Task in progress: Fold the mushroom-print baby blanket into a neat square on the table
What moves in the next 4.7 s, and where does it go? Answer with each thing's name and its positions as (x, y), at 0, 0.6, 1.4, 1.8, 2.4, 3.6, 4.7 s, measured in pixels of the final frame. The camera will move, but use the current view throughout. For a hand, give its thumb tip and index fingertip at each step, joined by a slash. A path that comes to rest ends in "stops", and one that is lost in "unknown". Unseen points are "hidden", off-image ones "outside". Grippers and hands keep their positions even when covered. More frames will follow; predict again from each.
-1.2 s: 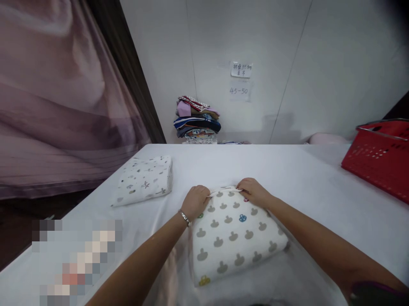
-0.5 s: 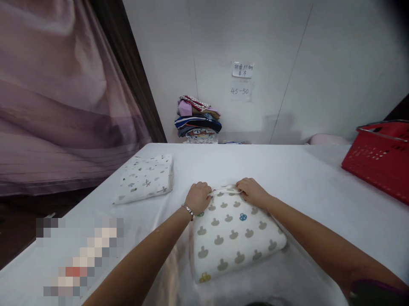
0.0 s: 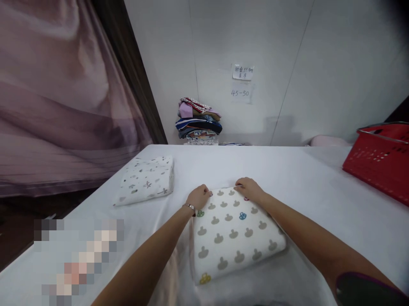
white mushroom-print baby blanket: (233, 229) (233, 229) (233, 227) (237, 228) (237, 225) (244, 204) (243, 204)
left hand: (210, 191)/(208, 194) (210, 191)/(209, 192) (228, 209)/(221, 193) (225, 215)/(216, 196) (197, 224)/(190, 215) (217, 208)/(211, 203) (222, 212)/(221, 219)
right hand: (236, 186)/(236, 187) (228, 199)/(224, 185) (231, 204)/(229, 189) (244, 209)/(243, 193) (267, 209)/(268, 202) (227, 217)/(229, 208) (233, 214)/(230, 212)

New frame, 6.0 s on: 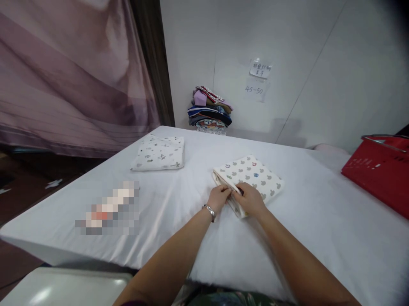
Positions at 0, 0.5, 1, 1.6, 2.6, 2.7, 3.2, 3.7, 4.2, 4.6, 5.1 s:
left hand: (230, 190)/(231, 194) (229, 189)/(227, 195) (230, 189)/(228, 192) (233, 186)/(230, 192) (239, 197)/(235, 191) (240, 202)/(237, 192) (241, 200)/(237, 191) (239, 205)/(235, 192) (235, 197)/(233, 195) (231, 189)/(231, 189) (225, 177)/(226, 180)
right hand: (234, 192)/(234, 189) (239, 191)/(236, 188) (239, 191)/(235, 188) (239, 188)/(236, 188) (249, 185)/(246, 181) (247, 187)/(248, 180) (247, 187)/(247, 181) (238, 200)/(234, 191) (222, 180)/(222, 176) (229, 174)/(226, 173) (228, 172)/(226, 173)

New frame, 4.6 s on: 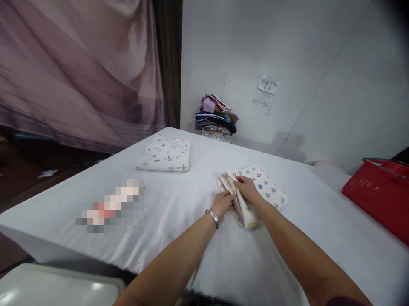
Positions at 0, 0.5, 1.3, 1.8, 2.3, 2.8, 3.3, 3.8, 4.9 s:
left hand: (237, 198)/(237, 197) (231, 184)/(232, 187) (225, 186)/(228, 184) (229, 182)/(224, 185) (226, 181)/(223, 182) (224, 180)/(223, 184) (221, 173)/(223, 181) (223, 177)/(222, 181) (222, 172)/(224, 177)
right hand: (236, 182)/(232, 181) (234, 179)/(232, 180) (233, 179)/(233, 183) (235, 179)/(236, 184) (234, 179)/(234, 181) (232, 179)/(231, 177) (226, 180)/(226, 180) (225, 177)/(227, 177) (227, 174)/(227, 173)

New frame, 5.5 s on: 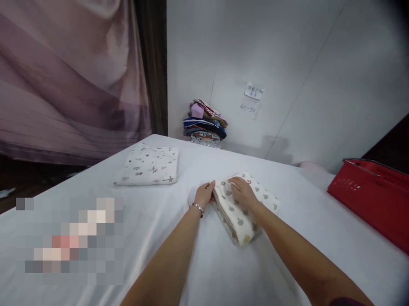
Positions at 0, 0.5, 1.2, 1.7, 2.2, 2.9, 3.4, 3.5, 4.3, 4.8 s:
left hand: (216, 182)/(215, 189) (216, 184)/(215, 191) (214, 182)/(217, 188) (216, 188)/(219, 183) (219, 189)/(217, 186) (218, 184)/(217, 192) (216, 187)/(214, 187) (216, 187)/(212, 185) (221, 186)/(215, 186) (217, 182)/(208, 173)
right hand: (233, 185)/(229, 180) (247, 188)/(249, 182) (225, 186)/(220, 183) (222, 186)/(221, 182) (228, 184)/(227, 185) (232, 187)/(229, 183) (258, 195)/(259, 188) (262, 196)/(262, 190) (270, 196)/(274, 193) (270, 183)/(275, 176)

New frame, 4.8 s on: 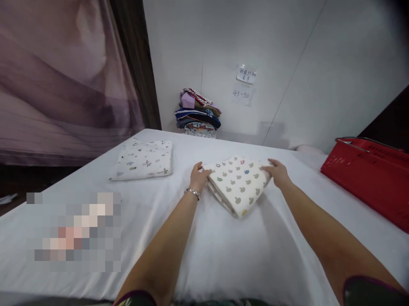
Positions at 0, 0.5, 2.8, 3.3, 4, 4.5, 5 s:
white mushroom-print baby blanket: (238, 183) (227, 177) (229, 177) (228, 177) (228, 177) stops
right hand: (263, 168)/(267, 160) (236, 187)/(237, 180) (242, 200)/(237, 192) (241, 200)/(237, 192) (241, 200)/(237, 192) (244, 194)/(241, 189) (244, 194)/(241, 190)

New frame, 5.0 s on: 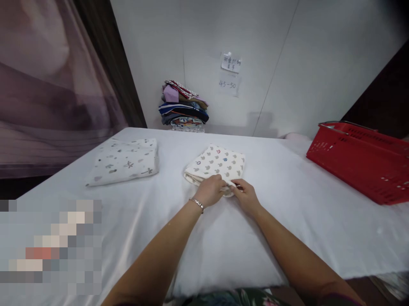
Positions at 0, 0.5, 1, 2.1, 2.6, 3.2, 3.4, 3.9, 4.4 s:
left hand: (223, 191)/(225, 189) (223, 186)/(222, 187) (223, 186)/(222, 188) (227, 196)/(231, 197) (234, 190)/(231, 193) (231, 190)/(231, 194) (231, 194)/(231, 196) (236, 199)/(234, 196) (237, 201)/(236, 196)
right hand: (232, 187)/(230, 182) (232, 190)/(227, 187) (227, 190)/(228, 186) (228, 189)/(226, 189) (248, 160)/(247, 157) (241, 155)/(241, 156) (242, 155)/(241, 156) (242, 155)/(243, 155) (217, 172)/(217, 164)

